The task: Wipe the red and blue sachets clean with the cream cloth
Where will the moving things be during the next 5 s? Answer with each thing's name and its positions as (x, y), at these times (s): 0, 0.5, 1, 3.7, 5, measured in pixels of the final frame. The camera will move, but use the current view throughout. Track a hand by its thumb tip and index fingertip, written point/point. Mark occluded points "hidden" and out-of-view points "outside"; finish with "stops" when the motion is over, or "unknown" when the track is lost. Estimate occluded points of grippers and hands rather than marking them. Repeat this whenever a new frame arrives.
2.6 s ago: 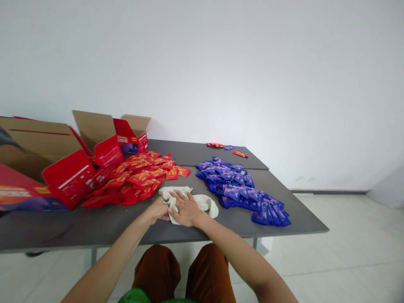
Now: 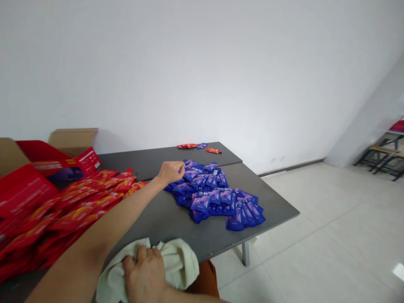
cream cloth: (151, 268) (153, 258) (155, 249) (161, 228) (145, 228)
red sachet: (186, 146) (186, 146) (186, 146) (158, 162) (147, 171)
red sachet: (193, 146) (193, 146) (193, 146) (164, 166) (158, 171)

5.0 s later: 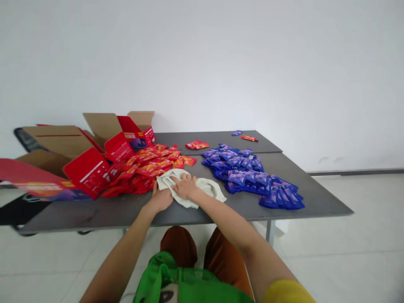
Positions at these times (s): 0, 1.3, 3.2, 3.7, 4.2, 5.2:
cream cloth: (189, 188) (195, 193) (195, 191) (195, 202) (195, 208) (207, 214)
red sachet: hidden hidden (177, 193) (167, 195) (168, 197) (172, 196)
left hand: (172, 195)/(178, 187) (175, 195)/(179, 183) (176, 190)/(172, 197) (171, 187)/(170, 194) (171, 191)/(171, 194) (172, 196)/(167, 199)
right hand: (171, 187)/(171, 178) (176, 192)/(176, 180) (187, 192)/(185, 181) (184, 202)/(182, 188) (184, 210)/(178, 196) (202, 203)/(198, 201)

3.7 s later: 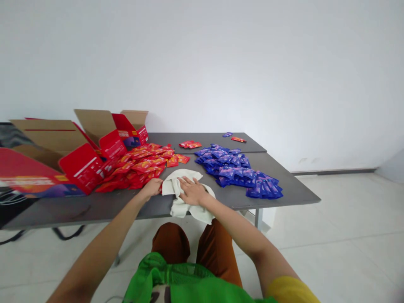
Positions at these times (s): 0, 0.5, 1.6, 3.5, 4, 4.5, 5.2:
cream cloth: (188, 194) (188, 200) (200, 204) (198, 195) (200, 198) (201, 200) (185, 215)
red sachet: (187, 144) (187, 144) (187, 144) (187, 144) (181, 136) (184, 152) (189, 188)
left hand: (166, 182)/(164, 188) (165, 186)/(165, 189) (167, 188)/(161, 193) (187, 139)/(183, 140) (181, 139)/(178, 141) unknown
right hand: (178, 195)/(176, 182) (178, 201)/(172, 189) (195, 195)/(191, 194) (196, 197)/(193, 196) (194, 192)/(193, 191) (193, 188)/(198, 186) (168, 195)/(172, 195)

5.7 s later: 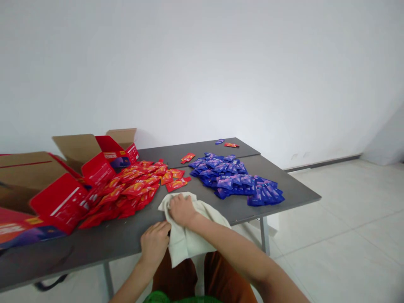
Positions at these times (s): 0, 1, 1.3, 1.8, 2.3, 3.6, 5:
cream cloth: (191, 226) (208, 214) (205, 224) (185, 220) (188, 219) (200, 219) (206, 216)
red sachet: (184, 211) (179, 217) (177, 220) (167, 207) (164, 219) (100, 175) hidden
left hand: (161, 234)/(169, 233) (165, 229)/(172, 228) (173, 224)/(173, 214) (173, 203)/(175, 205) (170, 217)/(172, 213) (94, 185)/(101, 185) (169, 155)/(169, 157)
right hand: (172, 207)/(174, 205) (195, 193)/(196, 192) (190, 194)/(195, 193) (176, 195)/(180, 195) (166, 205)/(170, 201) (177, 198)/(180, 196) (182, 207)/(185, 203)

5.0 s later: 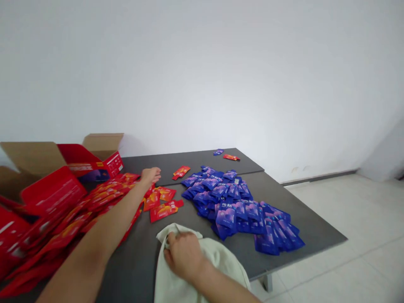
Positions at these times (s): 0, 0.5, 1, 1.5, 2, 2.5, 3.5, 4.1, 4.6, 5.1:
cream cloth: (199, 268) (198, 257) (199, 276) (183, 289) (184, 282) (186, 285) (199, 293) (188, 264) (196, 290) (179, 289)
red sachet: (181, 172) (182, 169) (149, 227) (140, 281) (139, 280) (138, 280) (157, 258) (154, 270) (155, 243) (144, 278)
left hand: (157, 171)/(158, 173) (184, 172)/(180, 170) (144, 224)/(152, 217) (162, 260)/(167, 255) unknown
right hand: (167, 252)/(172, 243) (163, 255)/(170, 244) (172, 231)/(175, 229) (144, 264)/(153, 250) (144, 267)/(153, 246) (143, 278)/(159, 240) (187, 239)/(190, 234) (155, 248)/(160, 237) (172, 267)/(173, 259) (155, 247)/(160, 240)

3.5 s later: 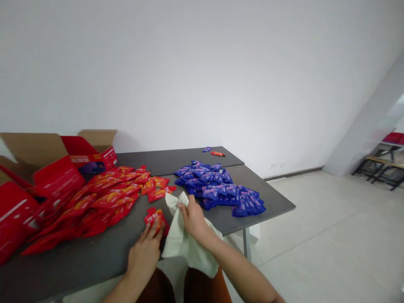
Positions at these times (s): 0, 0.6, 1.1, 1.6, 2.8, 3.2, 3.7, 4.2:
cream cloth: (189, 236) (181, 225) (188, 235) (175, 240) (180, 232) (185, 232) (182, 237) (196, 243)
red sachet: (157, 222) (153, 228) (152, 211) (146, 233) (91, 179) hidden hidden hidden
left hand: (151, 242)/(165, 226) (156, 244)/(158, 236) (155, 226)/(153, 227) (155, 231)/(154, 233) (74, 186)/(74, 189) (102, 191)/(103, 192) (129, 187)/(131, 186) (151, 175)/(154, 175)
right hand: (181, 203)/(183, 201) (155, 215)/(158, 208) (170, 222)/(170, 219) (155, 212)/(159, 209) (168, 205)/(172, 200) (171, 206)/(175, 202) (170, 211)/(174, 206) (189, 216)/(189, 208)

